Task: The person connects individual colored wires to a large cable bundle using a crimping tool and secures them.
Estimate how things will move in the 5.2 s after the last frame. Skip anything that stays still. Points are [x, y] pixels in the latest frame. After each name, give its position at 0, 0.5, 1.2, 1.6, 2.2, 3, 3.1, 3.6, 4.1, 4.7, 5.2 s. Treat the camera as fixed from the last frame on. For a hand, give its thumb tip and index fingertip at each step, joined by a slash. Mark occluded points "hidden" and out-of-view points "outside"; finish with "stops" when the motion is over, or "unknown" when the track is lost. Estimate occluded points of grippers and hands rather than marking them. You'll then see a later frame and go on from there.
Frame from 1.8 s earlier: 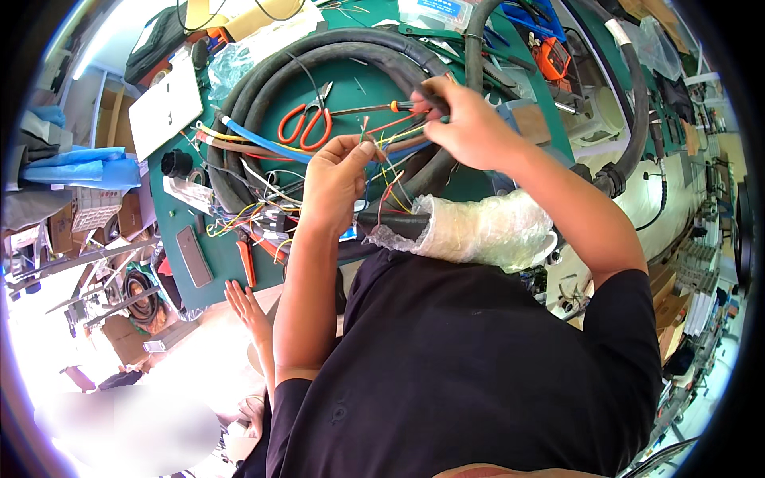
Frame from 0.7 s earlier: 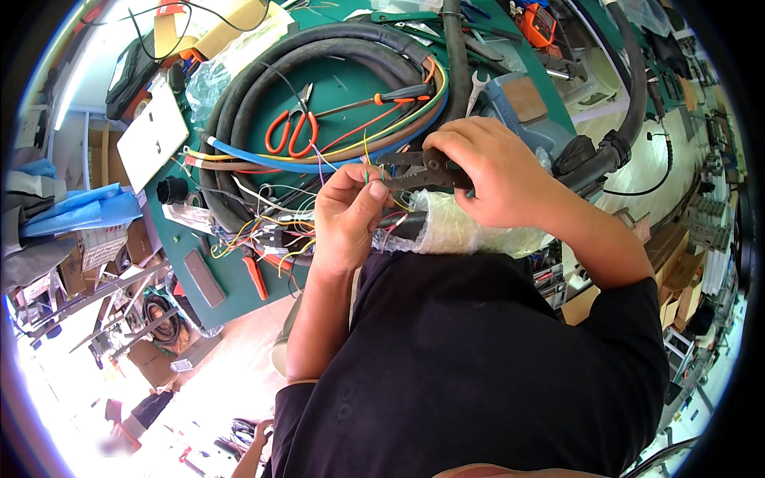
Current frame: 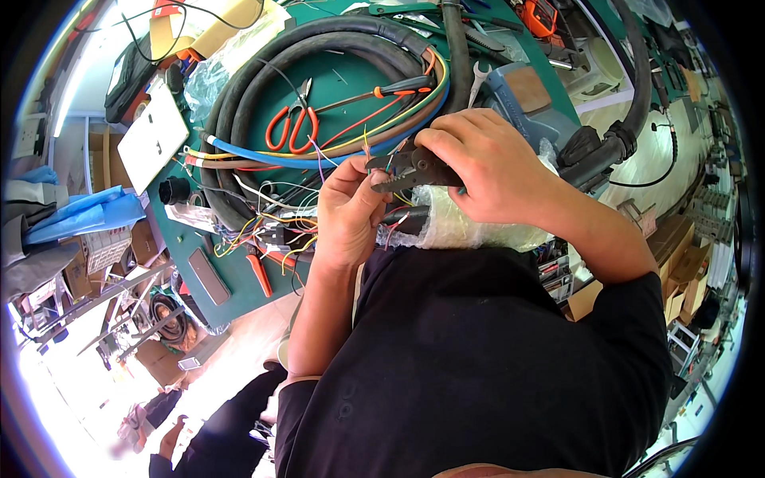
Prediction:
wire stripping/crimping pliers with green-black handles: [435, 168] [430, 168] [428, 163] [427, 162] [436, 159] [597, 11] [541, 23] [404, 78] [386, 82] stops
bunch of thin green and yellow wires: [369, 166] [369, 166] [367, 163] [366, 162] [366, 162] [364, 172] [361, 159] [361, 154] [370, 150] stops
left hand: [381, 172]/[379, 165] [378, 170]/[381, 163] [375, 168]/[382, 160] [374, 168]/[381, 165] [382, 162]/[380, 173] [373, 171]/[375, 178] [374, 162]/[381, 166] [355, 161]/[373, 158] [363, 156]/[385, 157] stops
right hand: [455, 180]/[426, 138] [455, 179]/[430, 142] [452, 172]/[424, 136] [449, 175]/[427, 137] [455, 174]/[435, 143] [556, 48]/[546, 23] [538, 48]/[520, 14] [405, 89]/[401, 61] [385, 149]/[373, 146] [377, 145]/[375, 146] [375, 146]/[375, 147]

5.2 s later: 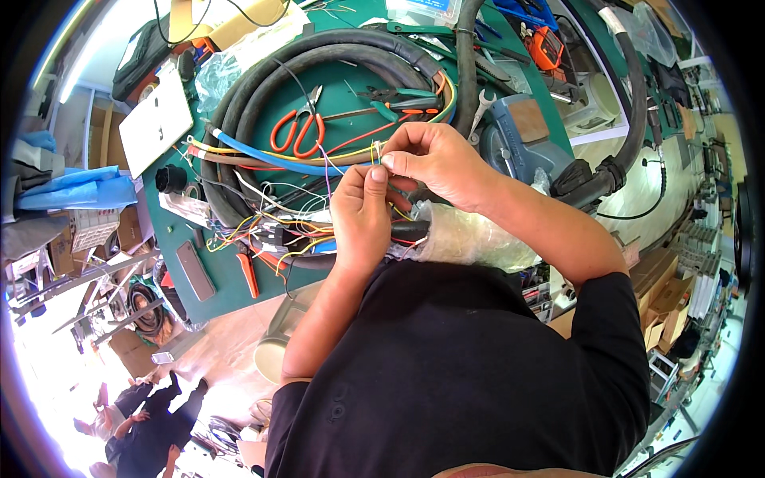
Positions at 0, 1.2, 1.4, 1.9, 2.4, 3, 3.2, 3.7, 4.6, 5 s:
wire stripping/crimping pliers with green-black handles: [396, 99] [396, 99] [386, 93] [387, 76] [431, 151] [423, 167] [423, 167] [419, 165] [415, 165] [491, 30]
bunch of thin green and yellow wires: [378, 160] [368, 171] [364, 171] [362, 172] [366, 166] [364, 169] [364, 169] [362, 169] [360, 171] [366, 164]
left hand: [376, 165]/[393, 176] [373, 176]/[373, 178] [371, 177]/[371, 179] [367, 175]/[372, 178] [368, 170]/[374, 173] [370, 169]/[374, 175] [369, 168]/[372, 171] [369, 168]/[371, 169] [371, 169]/[372, 170] [377, 169]/[382, 171]
right hand: [386, 160]/[386, 161] [380, 112]/[392, 89] [384, 112]/[394, 90] [402, 100]/[386, 63] [457, 170]/[418, 133] [441, 182]/[411, 144] [441, 181]/[410, 145] [438, 183]/[408, 143] [444, 184]/[415, 146] [504, 48]/[497, 17]

